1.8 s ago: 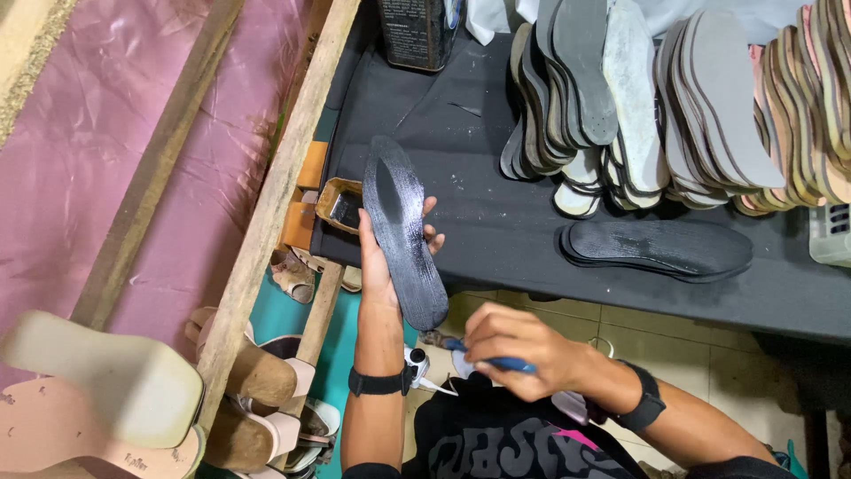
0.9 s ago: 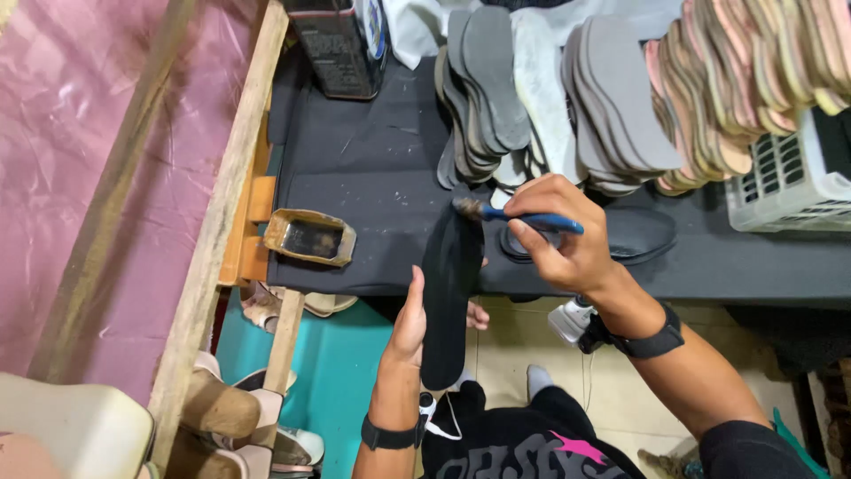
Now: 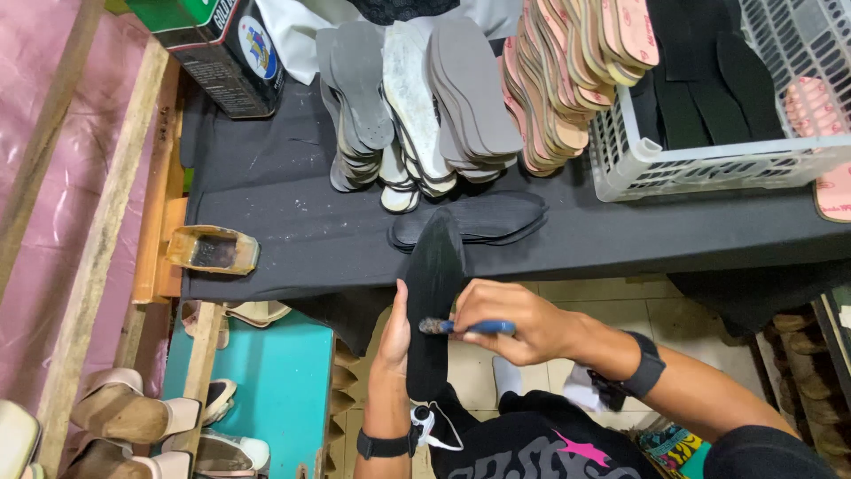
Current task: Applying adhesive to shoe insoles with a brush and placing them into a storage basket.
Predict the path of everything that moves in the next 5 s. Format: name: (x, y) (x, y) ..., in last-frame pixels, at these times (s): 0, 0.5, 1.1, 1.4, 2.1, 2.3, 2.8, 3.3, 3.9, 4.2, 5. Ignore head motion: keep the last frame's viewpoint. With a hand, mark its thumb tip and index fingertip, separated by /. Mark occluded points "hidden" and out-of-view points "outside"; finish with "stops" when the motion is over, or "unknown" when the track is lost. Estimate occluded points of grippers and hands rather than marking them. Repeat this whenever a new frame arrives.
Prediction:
black pointed insole: (431, 303) (447, 304) (445, 302) (446, 304) (404, 298) (380, 290) (325, 294) (290, 292) (268, 301) (275, 306) (260, 314)
blue-handled glue brush: (468, 326) (486, 304) (492, 309) (509, 239) (432, 259) (390, 353) (320, 295) (268, 290) (238, 247) (228, 345) (244, 278)
left hand: (398, 282)/(447, 286) (415, 279)/(465, 282) (412, 276)/(462, 276) (413, 279)/(469, 285) (369, 270)/(422, 261) (341, 268)/(398, 260) (295, 275)/(330, 276) (250, 276)/(308, 270) (229, 289)/(287, 276) (238, 293)/(291, 284) (221, 296)/(277, 288)
right hand: (467, 340)/(462, 332) (481, 331)/(475, 313) (493, 324)/(486, 316) (510, 244)/(508, 236) (429, 271)/(425, 260) (407, 378)/(387, 359) (333, 301)/(309, 295) (266, 298)/(258, 287) (235, 263)/(224, 255) (232, 356)/(225, 354) (243, 293)/(236, 285)

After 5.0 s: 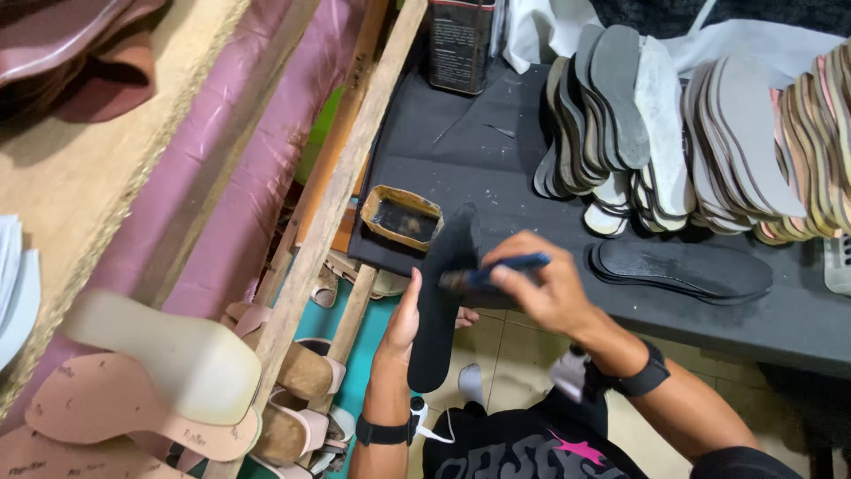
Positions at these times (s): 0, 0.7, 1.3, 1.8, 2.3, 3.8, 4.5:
black pointed insole: (440, 299) (390, 332) (389, 340) (475, 332) (777, 346) outside outside
blue-handled glue brush: (495, 270) (439, 214) (420, 220) (432, 225) stops
left hand: (412, 269)/(458, 277) (354, 310)/(404, 310) (351, 320)/(401, 316) (446, 296)/(499, 298) (770, 297)/(829, 338) outside (762, 244)/(760, 241)
right hand: (492, 285)/(485, 274) (435, 225)/(430, 214) (423, 265)/(406, 231) (546, 286)/(547, 257) outside outside outside

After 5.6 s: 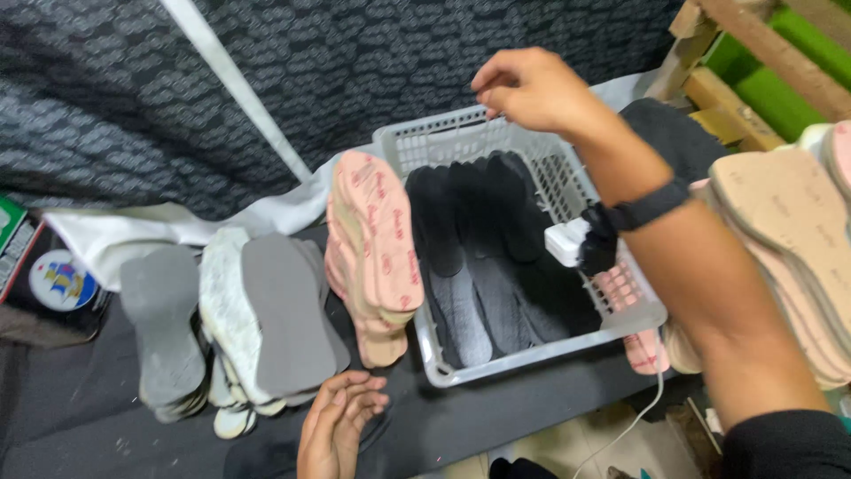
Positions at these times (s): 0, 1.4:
left hand: (339, 393)/(361, 375) outside/(199, 465)
right hand: (486, 97)/(476, 90) (328, 465)/(344, 424)

